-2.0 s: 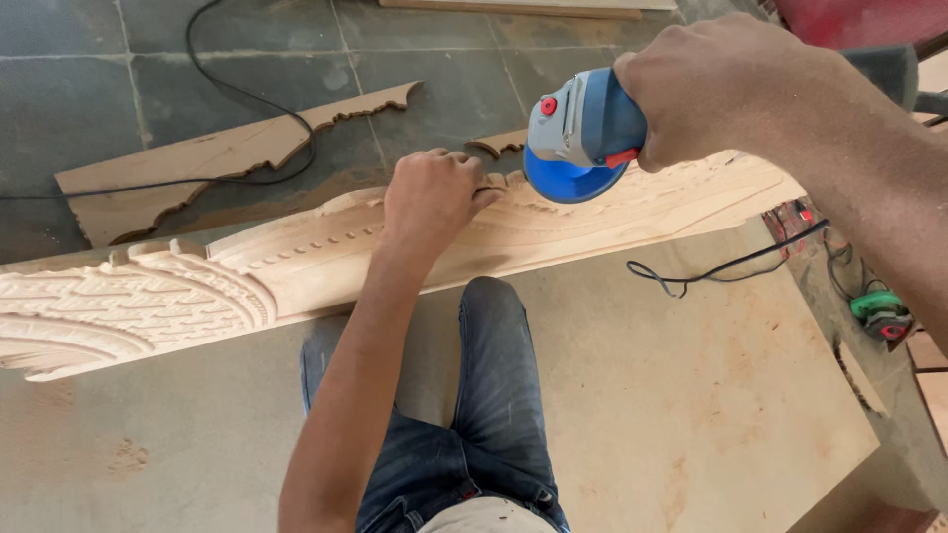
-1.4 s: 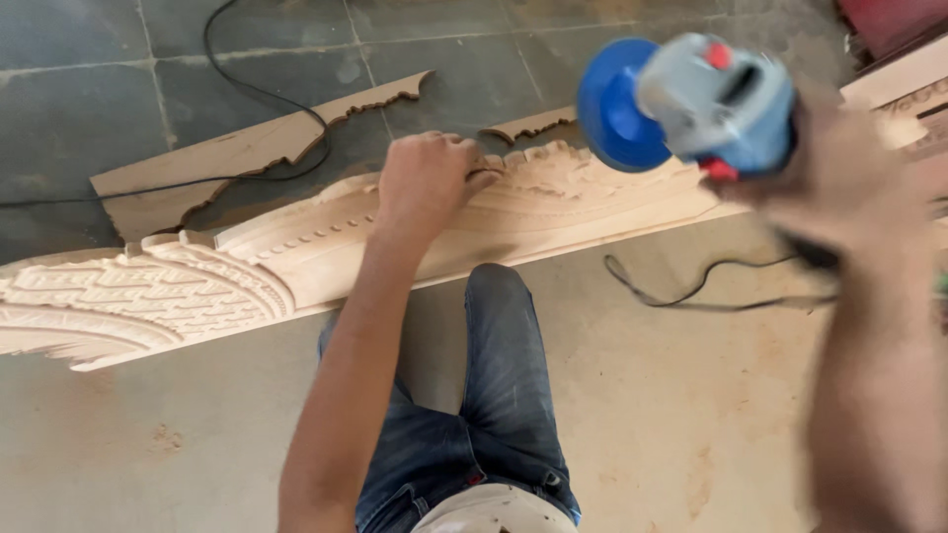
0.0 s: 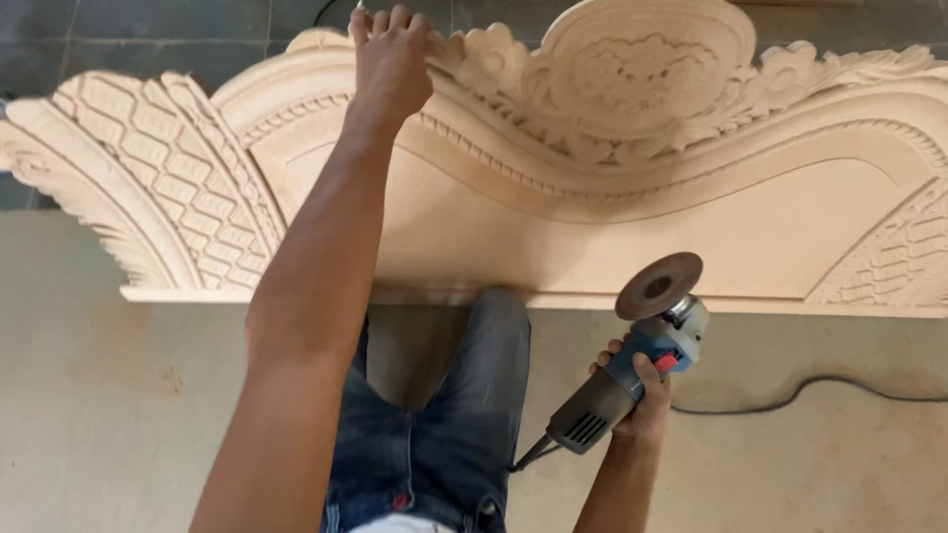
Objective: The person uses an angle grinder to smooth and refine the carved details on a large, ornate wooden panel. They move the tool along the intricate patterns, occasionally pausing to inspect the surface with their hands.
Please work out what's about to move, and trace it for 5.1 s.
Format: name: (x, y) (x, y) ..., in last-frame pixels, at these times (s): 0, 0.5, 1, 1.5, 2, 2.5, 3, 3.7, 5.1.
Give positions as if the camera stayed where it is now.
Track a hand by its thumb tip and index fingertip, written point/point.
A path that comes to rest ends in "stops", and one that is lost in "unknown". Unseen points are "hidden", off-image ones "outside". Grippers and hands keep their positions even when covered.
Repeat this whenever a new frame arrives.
blue and grey angle grinder: (634, 363) (602, 332) (590, 332) (638, 280) (614, 190) (578, 132) (567, 119) (559, 116) (549, 110)
large carved wooden panel: (570, 192) (556, 221) (558, 224) (551, 204) (516, 194) (510, 195) (493, 192) (484, 193) (479, 195)
left hand: (408, 62)/(424, 27) (414, 77)/(430, 43) (421, 77)/(438, 46) (421, 96)/(434, 57) (420, 117)/(434, 79) (428, 115)/(437, 78) (435, 124)/(441, 80) stops
right hand: (637, 357)/(629, 335) (596, 329)/(590, 309) (583, 325)/(578, 305) (643, 276)/(636, 244) (646, 162)/(607, 170) (555, 141)/(564, 116) (549, 118)/(555, 107) (542, 115)/(546, 107) (527, 111)/(535, 103)

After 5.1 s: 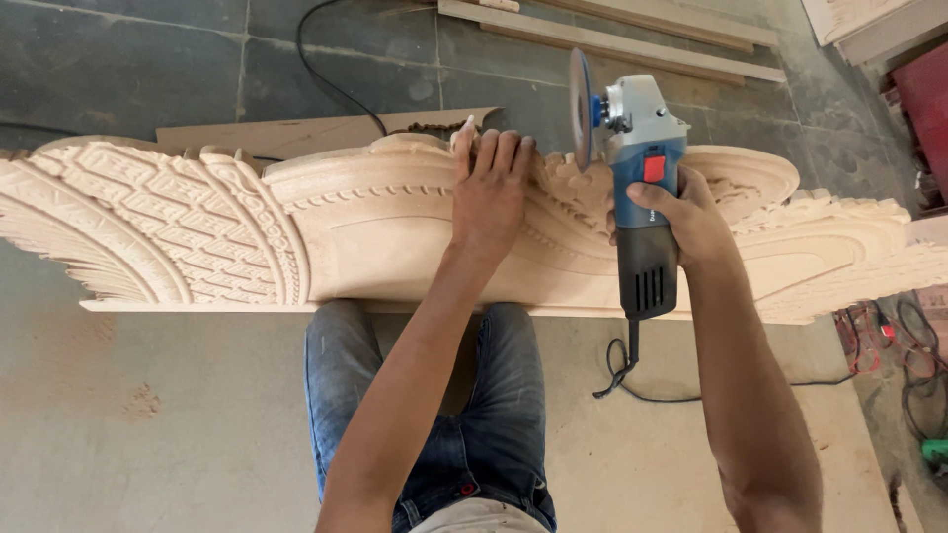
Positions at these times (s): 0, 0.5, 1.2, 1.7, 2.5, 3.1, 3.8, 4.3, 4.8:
blue and grey angle grinder: (644, 190) (711, 193) (842, 155) (722, 96) (686, 95) (682, 99) (711, 93) (679, 98) (726, 101)
large carved wooden panel: (551, 244) (562, 245) (577, 238) (557, 223) (553, 224) (550, 225) (556, 228) (546, 222) (554, 226)
right hand: (631, 191)/(622, 175) (734, 188)/(691, 166) (787, 182)/(815, 149) (777, 143)/(775, 105) (733, 150)/(729, 93) (731, 153)/(725, 94) (745, 149)/(753, 100) (715, 157)/(713, 92) (748, 167)/(754, 109)

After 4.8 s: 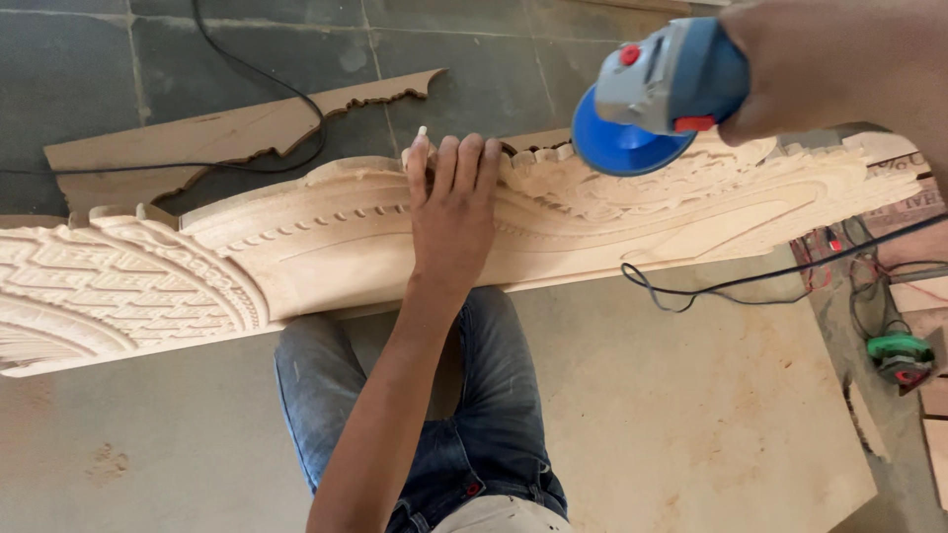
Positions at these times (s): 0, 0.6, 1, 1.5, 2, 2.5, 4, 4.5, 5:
blue and grey angle grinder: (711, 74) (732, 93) (751, 58) (706, 73) (688, 80) (784, 105) (839, 140) (872, 145) (867, 154)
large carved wooden panel: (539, 228) (555, 231) (550, 226) (544, 229) (545, 229) (561, 234) (589, 245) stops
left hand: (481, 182)/(488, 141) (477, 185)/(489, 142) (480, 181)/(491, 141) (480, 183)/(489, 141) (478, 183)/(487, 143) (470, 190)/(486, 147) (450, 202)/(479, 156) stops
right hand: (739, 147)/(740, 81) (727, 159)/(745, 98) (707, 156)/(699, 43) (724, 129)/(725, 55) (704, 140)/(697, 69) (718, 173)/(739, 97) (692, 181)/(701, 120) (707, 180)/(719, 104) (700, 179)/(715, 104)

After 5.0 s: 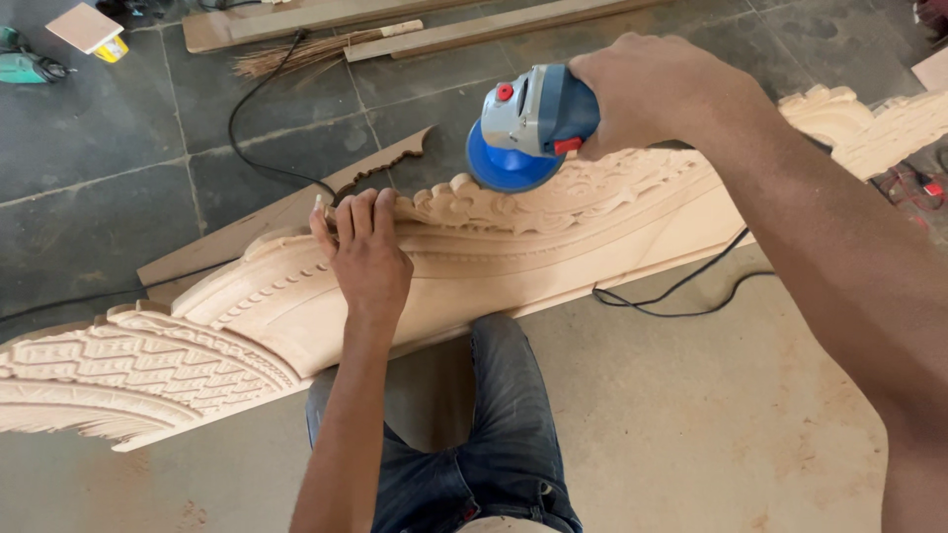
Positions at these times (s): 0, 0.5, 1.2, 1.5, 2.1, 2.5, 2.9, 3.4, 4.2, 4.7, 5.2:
blue and grey angle grinder: (572, 110) (678, 251) (581, 392) (588, 406) (595, 409) (603, 413) (565, 404) (591, 366) (562, 223) (549, 217) (546, 203)
large carved wooden panel: (526, 252) (526, 264) (499, 237) (515, 243) (511, 264) (512, 258) (513, 246) (517, 240) (498, 251) stops
left hand: (380, 235)/(389, 192) (399, 218)/(394, 196) (366, 183)/(375, 138) (370, 167)/(378, 132) (376, 175)/(388, 144) (368, 182)/(378, 150) (364, 195)/(372, 166) (369, 197)/(370, 184) (390, 198)/(388, 184) (397, 200)/(392, 181) (400, 202)/(396, 184)
right hand: (590, 164)/(589, 93) (640, 278)/(667, 220) (562, 398)/(591, 392) (566, 398)/(630, 386) (501, 160)/(494, 110) (532, 263)/(565, 236) (543, 394)/(591, 397) (580, 361)/(584, 351) (597, 185)/(551, 196) (562, 202)/(550, 188) (560, 192)/(554, 181)

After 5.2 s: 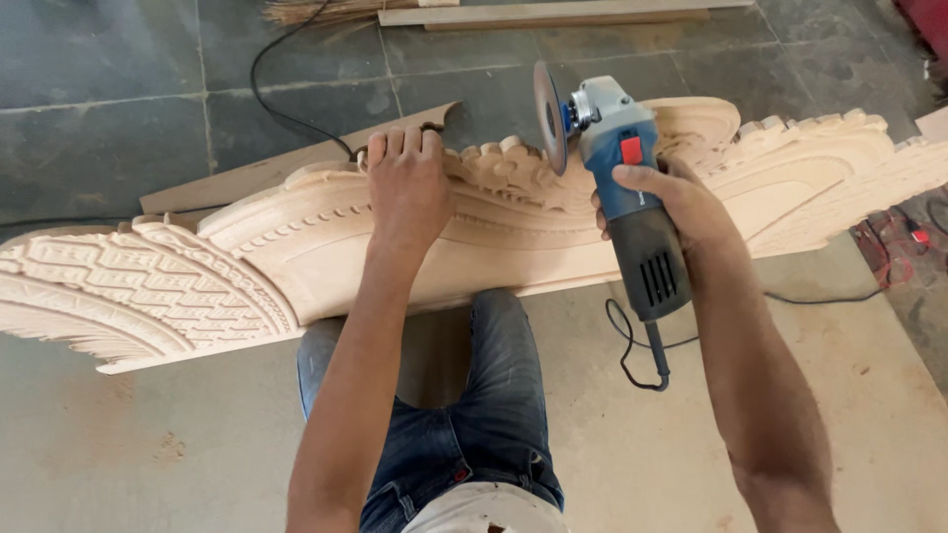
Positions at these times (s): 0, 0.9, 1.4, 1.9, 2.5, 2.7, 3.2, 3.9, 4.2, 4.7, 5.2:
blue and grey angle grinder: (627, 178) (606, 171) (598, 173) (592, 173) (594, 169) (620, 173) (629, 197) (605, 192) (598, 191) stops
right hand: (620, 175)/(607, 165) (611, 165)/(599, 169) (607, 166)/(597, 170) (604, 165)/(594, 168) (610, 162)/(597, 154) (640, 169)/(615, 153) (640, 159)/(605, 173) (601, 188)/(589, 172) stops

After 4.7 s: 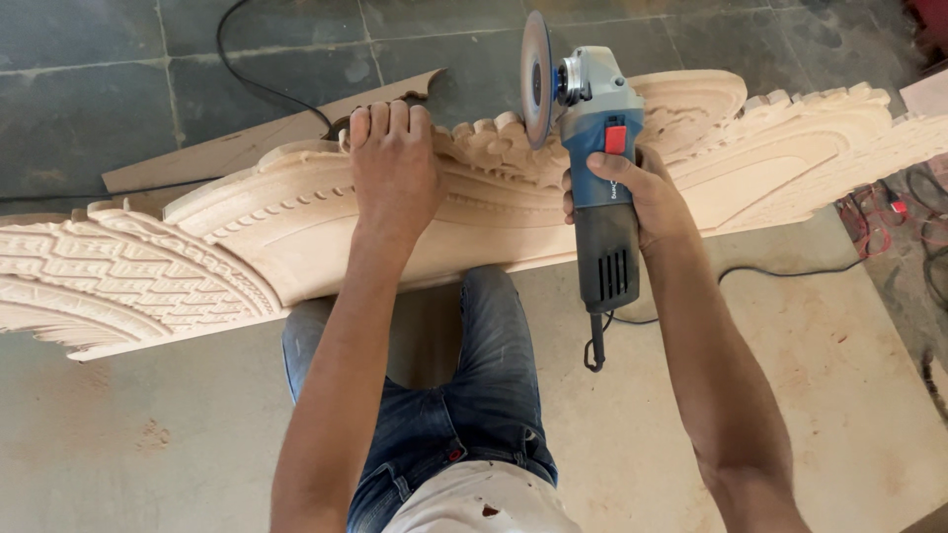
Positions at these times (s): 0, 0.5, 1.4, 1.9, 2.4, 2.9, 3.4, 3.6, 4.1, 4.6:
blue and grey angle grinder: (601, 169) (609, 167) (605, 148) (608, 148) (607, 151) (639, 237) (578, 271) (579, 258) (585, 182) (581, 183)
large carved wooden panel: (524, 207) (521, 208) (519, 207) (517, 203) (517, 205) (527, 216) (522, 198) (524, 202) (535, 223) (529, 216)
left hand: (424, 148)/(421, 126) (420, 147)/(420, 127) (421, 148)/(422, 129) (422, 145)/(420, 126) (421, 145)/(421, 127) (411, 138)/(410, 118) (383, 93)/(384, 69) (382, 103)/(383, 76) (393, 150)/(400, 117) (407, 151)/(411, 118)
right hand: (593, 159)/(581, 149) (598, 161)/(587, 150) (593, 141)/(580, 135) (594, 143)/(586, 135) (592, 149)/(587, 139) (655, 237)/(619, 205) (607, 257)/(561, 245) (615, 241)/(561, 239) (602, 171)/(560, 158) (581, 177)/(563, 160)

